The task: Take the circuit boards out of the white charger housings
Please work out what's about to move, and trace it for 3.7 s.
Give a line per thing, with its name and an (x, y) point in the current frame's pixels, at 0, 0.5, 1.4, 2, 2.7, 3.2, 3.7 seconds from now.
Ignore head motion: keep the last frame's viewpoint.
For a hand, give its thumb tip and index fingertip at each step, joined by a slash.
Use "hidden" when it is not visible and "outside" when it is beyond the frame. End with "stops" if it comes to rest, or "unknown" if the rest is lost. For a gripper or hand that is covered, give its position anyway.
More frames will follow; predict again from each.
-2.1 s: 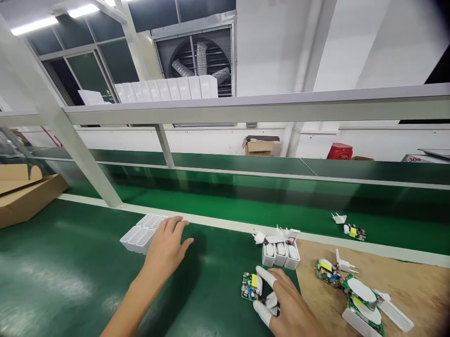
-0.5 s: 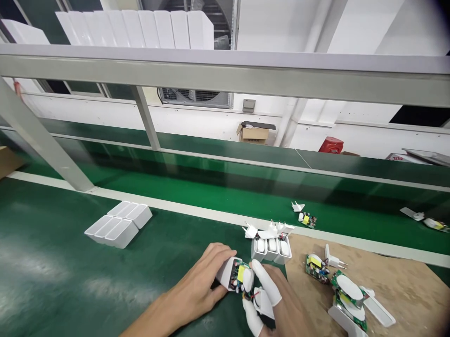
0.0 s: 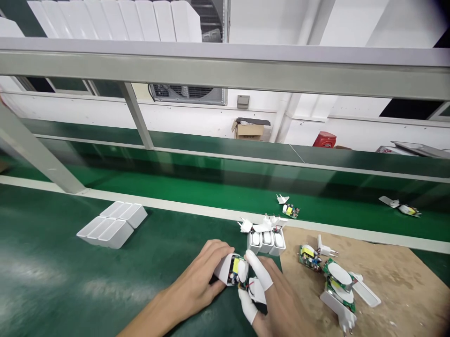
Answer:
white charger housing: (225, 269) (226, 270) (235, 275) (228, 271) (232, 287) (228, 267) (241, 236)
circuit board with white plug: (238, 270) (238, 269) (237, 274) (229, 271) (230, 262) (232, 256) (237, 225)
row of white chargers with loose plugs: (266, 242) (266, 242) (266, 242) (266, 242) (266, 242) (266, 242) (257, 239)
left hand: (223, 275)/(238, 254) (225, 276)/(237, 254) (229, 282)/(234, 242) (224, 274)/(228, 240) (240, 297)/(236, 260) (221, 266)/(228, 242) (247, 250)/(225, 211)
right hand: (254, 286)/(248, 253) (253, 285)/(249, 249) (247, 289)/(233, 269) (246, 285)/(230, 263) (247, 275)/(234, 271) (248, 278)/(244, 262) (269, 260)/(270, 235)

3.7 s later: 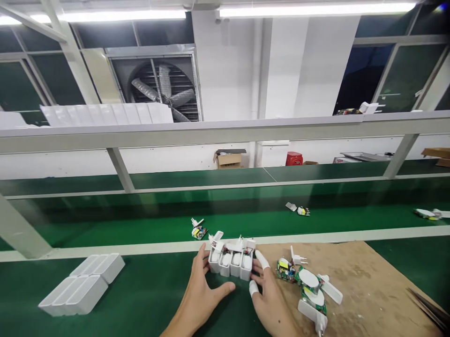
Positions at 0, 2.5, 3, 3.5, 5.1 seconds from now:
white charger housing: (215, 261) (111, 228) stops
row of white chargers with loose plugs: (236, 263) (124, 226) stops
circuit board with white plug: (199, 231) (168, 224) (246, 245) hidden hidden
circuit board with white plug: (303, 212) (303, 212) (303, 212) (258, 210) hidden
left hand: (228, 277)/(206, 242) (178, 227)/(170, 215) (257, 257)/(257, 243) (258, 212)/(255, 206) (88, 300)/(95, 287)

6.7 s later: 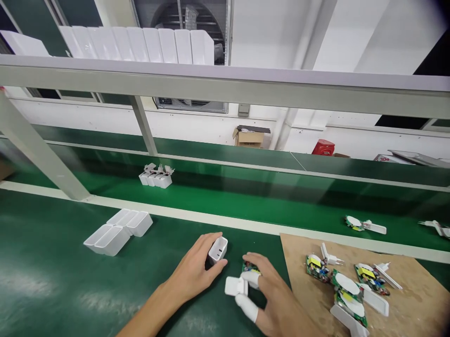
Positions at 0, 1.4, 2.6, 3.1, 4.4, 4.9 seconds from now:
white charger housing: (218, 250) (219, 258) (236, 270) (237, 271) (244, 275) (245, 275)
left hand: (220, 258)/(223, 236) (223, 269)/(222, 231) (226, 274)/(240, 242) (227, 276)/(243, 244) (239, 293)/(244, 247) (242, 296)/(232, 238)
right hand: (247, 292)/(241, 276) (271, 281)/(264, 252) (268, 294)/(259, 260) (269, 294)/(259, 257) (262, 291)/(254, 263) (260, 287)/(246, 277)

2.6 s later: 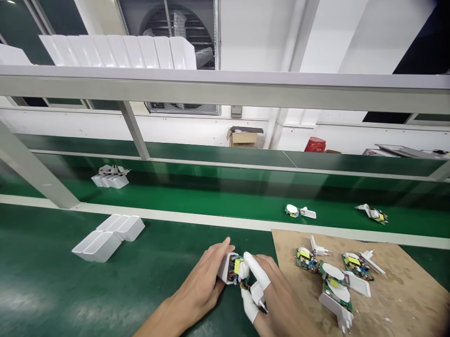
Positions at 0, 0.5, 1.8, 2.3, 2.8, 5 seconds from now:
circuit board with white plug: (238, 270) (239, 269) (236, 269) (240, 267) (235, 269) (272, 242)
white charger housing: (226, 268) (226, 269) (234, 272) (235, 271) (233, 271) (271, 246)
circuit board with white plug: (292, 211) (292, 211) (292, 211) (292, 211) (292, 211) (229, 192)
left hand: (217, 272)/(229, 240) (218, 275)/(231, 242) (229, 290)/(233, 244) (230, 291)/(222, 236) (230, 287)/(221, 239) (236, 196)/(232, 190)
right hand: (256, 288)/(245, 255) (257, 288)/(245, 252) (250, 285)/(241, 259) (248, 282)/(233, 272) (245, 283)/(231, 278) unknown

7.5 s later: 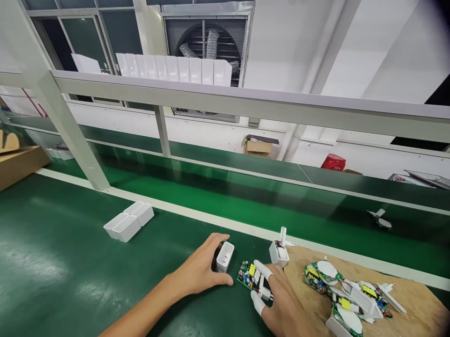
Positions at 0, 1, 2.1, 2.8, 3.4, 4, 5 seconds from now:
white charger housing: (225, 256) (234, 265) (233, 266) (237, 271) (242, 267) (240, 270) (246, 275)
left hand: (229, 281)/(229, 241) (230, 272)/(244, 254) (231, 274)/(243, 257) (235, 283)/(247, 259) (235, 279)/(231, 236) (234, 284)/(239, 258) (246, 289)/(243, 252)
right hand: (264, 289)/(255, 267) (261, 292)/(254, 262) (261, 290)/(254, 264) (256, 294)/(250, 270) (257, 287)/(244, 269) (251, 284)/(240, 271) (258, 271)/(244, 263)

